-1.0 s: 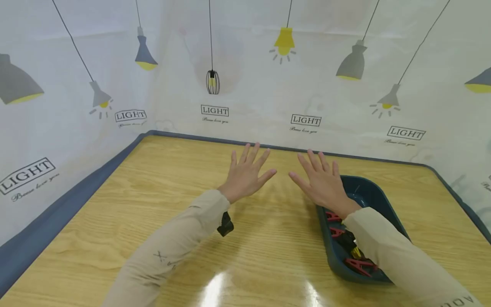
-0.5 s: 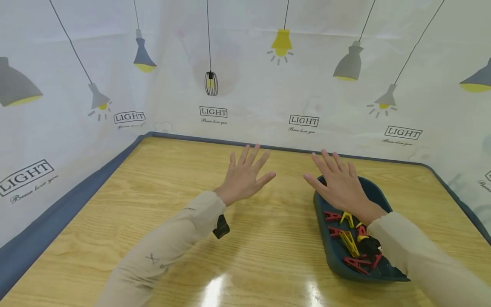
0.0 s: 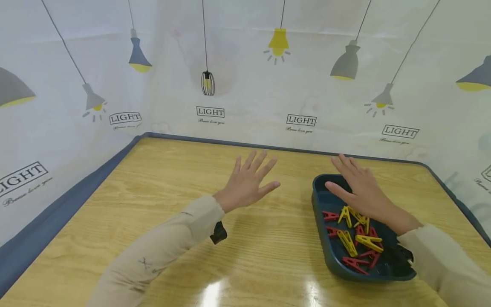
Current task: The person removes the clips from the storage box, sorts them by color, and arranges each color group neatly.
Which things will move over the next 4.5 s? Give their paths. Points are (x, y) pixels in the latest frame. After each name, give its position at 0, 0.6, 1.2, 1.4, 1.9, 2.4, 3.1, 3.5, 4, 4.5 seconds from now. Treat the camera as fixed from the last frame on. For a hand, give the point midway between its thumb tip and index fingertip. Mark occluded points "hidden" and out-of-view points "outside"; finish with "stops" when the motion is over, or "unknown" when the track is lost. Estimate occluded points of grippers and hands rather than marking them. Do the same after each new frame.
left hand: (277, 169) (294, 174) (322, 190) (330, 198) (339, 207) (345, 204) (343, 211) (340, 215) (335, 212) (336, 215)
right hand: (326, 170) (347, 185) (370, 198) (374, 200) (381, 205) stops

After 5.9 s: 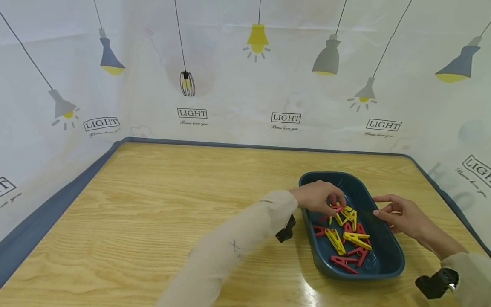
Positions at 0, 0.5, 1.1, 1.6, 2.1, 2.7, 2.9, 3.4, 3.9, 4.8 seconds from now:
red plastic clothespin: (331, 212) (322, 192) (288, 196) (282, 204) stops
left hand: (336, 209) (325, 191) (293, 192) (285, 196) (284, 197) (283, 197) (280, 196) (281, 199) (281, 199) (305, 187)

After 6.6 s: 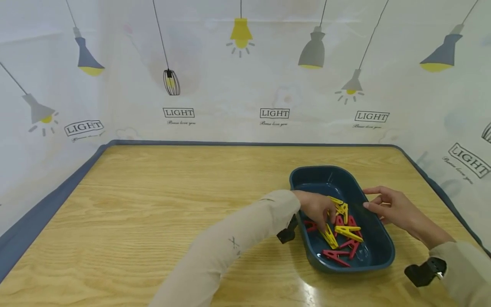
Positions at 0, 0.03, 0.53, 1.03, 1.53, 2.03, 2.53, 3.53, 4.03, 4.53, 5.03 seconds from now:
red plastic clothespin: (311, 226) (311, 226) (311, 226) (312, 228) (313, 227) (314, 225) (315, 221) (318, 211) (288, 200) (260, 192) (258, 194)
left hand: (325, 225) (324, 225) (321, 224) (319, 225) (319, 224) (318, 222) (320, 219) (323, 207) (292, 196) (266, 186) (261, 187)

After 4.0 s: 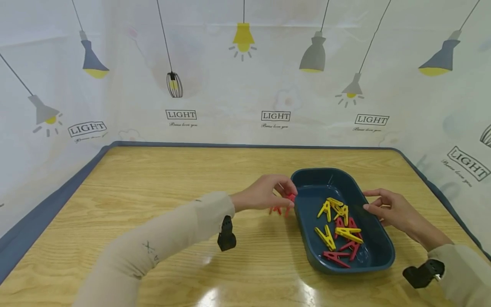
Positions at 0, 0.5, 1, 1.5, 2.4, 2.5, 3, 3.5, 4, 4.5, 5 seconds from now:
red plastic clothespin: (289, 201) (261, 193) (260, 195) (259, 201) stops
left hand: (293, 197) (267, 187) (263, 188) (263, 193) (262, 195) (262, 195) (260, 196) (259, 192) (276, 189) (302, 197) (327, 218)

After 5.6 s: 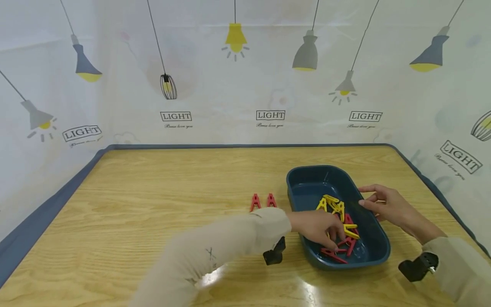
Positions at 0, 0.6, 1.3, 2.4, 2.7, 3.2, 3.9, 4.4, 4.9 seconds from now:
red plastic clothespin: (333, 254) (335, 255) (335, 255) (332, 249) (332, 246) (330, 237) (306, 218) (265, 216) (238, 211)
left hand: (336, 240) (337, 247) (335, 250) (328, 243) (328, 241) (326, 233) (302, 216) (263, 212) (237, 203)

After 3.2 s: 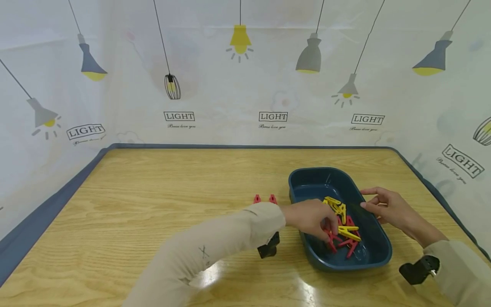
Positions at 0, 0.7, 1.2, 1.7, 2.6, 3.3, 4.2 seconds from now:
red plastic clothespin: (331, 239) (308, 220) (267, 217) (240, 211) (233, 208) (235, 206) (238, 206)
left hand: (328, 235) (304, 218) (265, 212) (240, 203) (236, 198) (236, 194) (238, 199)

